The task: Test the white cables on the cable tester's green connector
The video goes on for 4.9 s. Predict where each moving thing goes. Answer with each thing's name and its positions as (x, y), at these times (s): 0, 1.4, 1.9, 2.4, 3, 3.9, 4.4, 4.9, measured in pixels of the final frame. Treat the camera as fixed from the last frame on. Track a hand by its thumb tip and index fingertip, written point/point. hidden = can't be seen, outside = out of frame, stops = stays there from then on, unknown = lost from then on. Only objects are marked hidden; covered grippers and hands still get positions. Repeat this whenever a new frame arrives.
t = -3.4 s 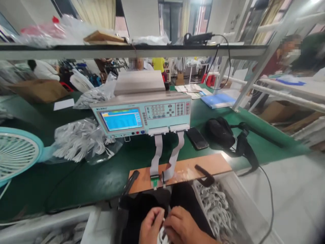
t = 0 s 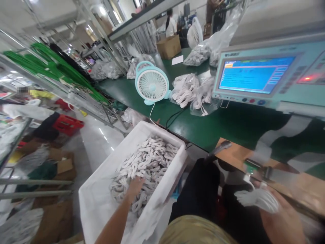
coiled white cable: hidden hidden hidden (256, 198) (266, 217) hidden hidden hidden
coiled white cable: hidden hidden hidden hidden (259, 235) outside outside (264, 215)
coiled white cable: hidden hidden hidden hidden (238, 229) outside (238, 236) (240, 224)

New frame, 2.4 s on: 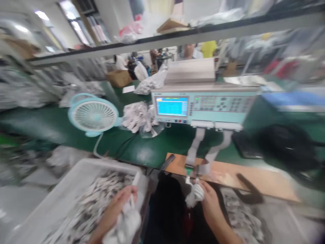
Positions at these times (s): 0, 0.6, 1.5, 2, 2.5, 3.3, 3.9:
coiled white cable: (195, 195) (203, 207) hidden hidden hidden hidden hidden
coiled white cable: hidden (202, 227) outside (208, 232) (202, 206) (199, 199) (198, 196)
coiled white cable: hidden (188, 233) outside (186, 239) (190, 227) (191, 220) (190, 207)
right hand: (199, 184)/(197, 186) (205, 193)/(206, 202) outside (200, 204)/(203, 215) (201, 186)/(200, 196) (200, 181)/(200, 190) (200, 181)/(197, 187)

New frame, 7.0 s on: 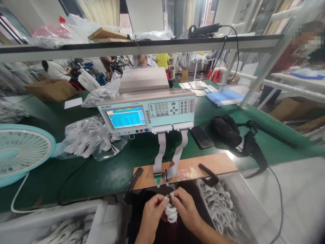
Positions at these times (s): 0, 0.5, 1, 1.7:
coiled white cable: (171, 212) (166, 203) stops
left hand: (169, 198)/(168, 205) (163, 193)/(164, 200) (159, 190)/(164, 195) (159, 190)/(164, 189)
right hand: (173, 196)/(171, 202) (167, 188)/(164, 193) (165, 185)/(163, 190) (165, 186)/(162, 189)

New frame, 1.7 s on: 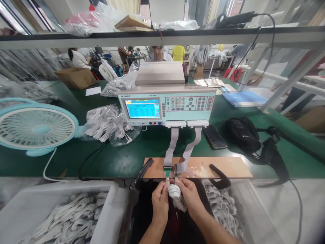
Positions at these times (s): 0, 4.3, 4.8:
coiled white cable: (175, 194) (174, 192) (176, 204)
right hand: (176, 179)/(172, 182) (176, 181)/(175, 187) (177, 189)/(179, 197)

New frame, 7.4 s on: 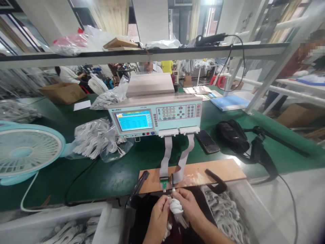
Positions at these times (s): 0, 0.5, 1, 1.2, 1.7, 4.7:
coiled white cable: (177, 209) (173, 208) (172, 208) (171, 208) (170, 206) hidden
coiled white cable: (167, 229) (167, 226) (166, 224) (166, 222) hidden (179, 224)
left hand: (171, 198)/(174, 200) (167, 195)/(171, 199) (167, 194)/(170, 200) (166, 193)/(170, 199) (167, 189)/(170, 201) (182, 214)/(179, 219)
right hand: (173, 192)/(173, 199) (173, 192)/(174, 200) (173, 191)/(174, 201) (173, 191)/(175, 202) (171, 192)/(169, 198) (182, 213)/(180, 217)

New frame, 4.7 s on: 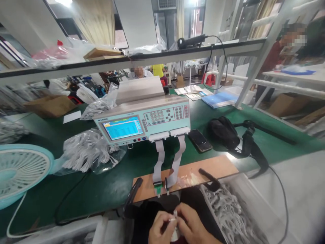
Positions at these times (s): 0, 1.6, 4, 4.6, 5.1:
coiled white cable: (174, 229) (168, 213) (168, 222) hidden hidden
coiled white cable: hidden hidden hidden (178, 237) outside
left hand: (176, 219)/(175, 224) (161, 198)/(165, 203) (165, 203)/(167, 216) (166, 214)/(168, 223) (181, 229)/(182, 238)
right hand: (177, 218)/(176, 222) (166, 196)/(165, 201) (165, 205)/(170, 212) (198, 240)/(182, 222) outside

